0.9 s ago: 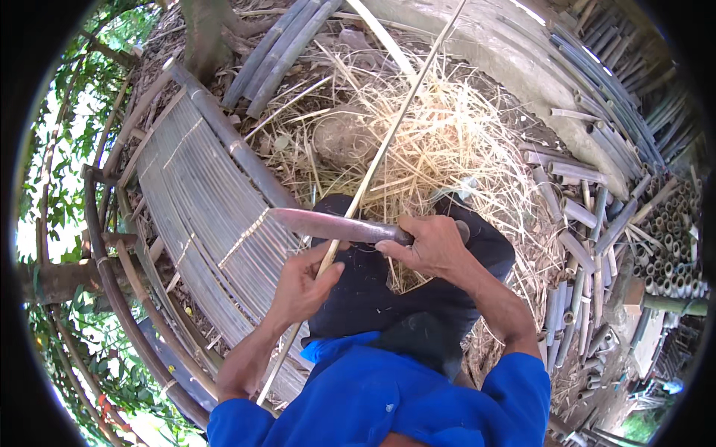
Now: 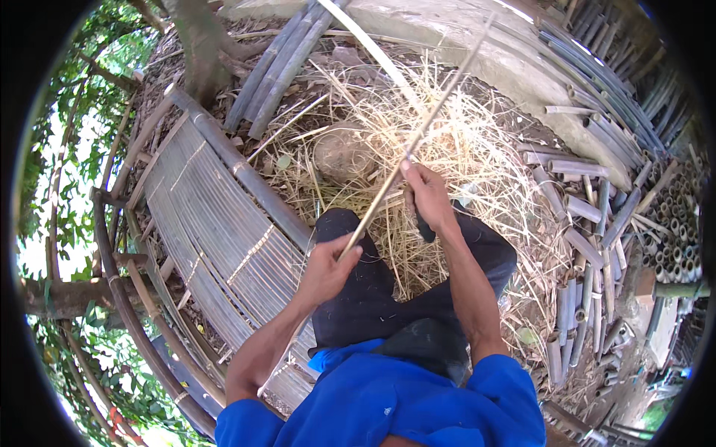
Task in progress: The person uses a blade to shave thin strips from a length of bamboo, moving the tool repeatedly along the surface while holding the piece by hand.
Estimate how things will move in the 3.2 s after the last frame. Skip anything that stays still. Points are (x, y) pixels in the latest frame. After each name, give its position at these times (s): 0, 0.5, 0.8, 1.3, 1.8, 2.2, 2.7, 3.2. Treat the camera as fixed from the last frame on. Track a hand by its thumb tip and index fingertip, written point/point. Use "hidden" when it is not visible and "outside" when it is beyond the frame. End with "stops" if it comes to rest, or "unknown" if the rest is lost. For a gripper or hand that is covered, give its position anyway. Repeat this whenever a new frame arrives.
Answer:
long thin bamboo strip: (394, 177) (395, 168) (400, 156) (400, 166) (402, 184) (393, 174) (389, 192) (404, 187)
large knife with dark handle: (414, 199) (411, 154) (417, 140) (422, 151) (508, 143) (373, 227) (401, 191) (472, 130)
left hand: (361, 251)/(362, 235) (357, 251)/(359, 245) (344, 264)/(347, 258) (315, 309)/(320, 304) (294, 329)/(294, 324) (359, 253)/(357, 242) (348, 282)/(348, 273) (314, 334)/(314, 319)
right hand: (402, 165)/(397, 185) (424, 179)/(431, 189) (434, 162)/(441, 182) (436, 168)/(450, 184) (503, 115)/(507, 138) (388, 237)/(407, 236) (423, 200)/(431, 212) (475, 144)/(480, 166)

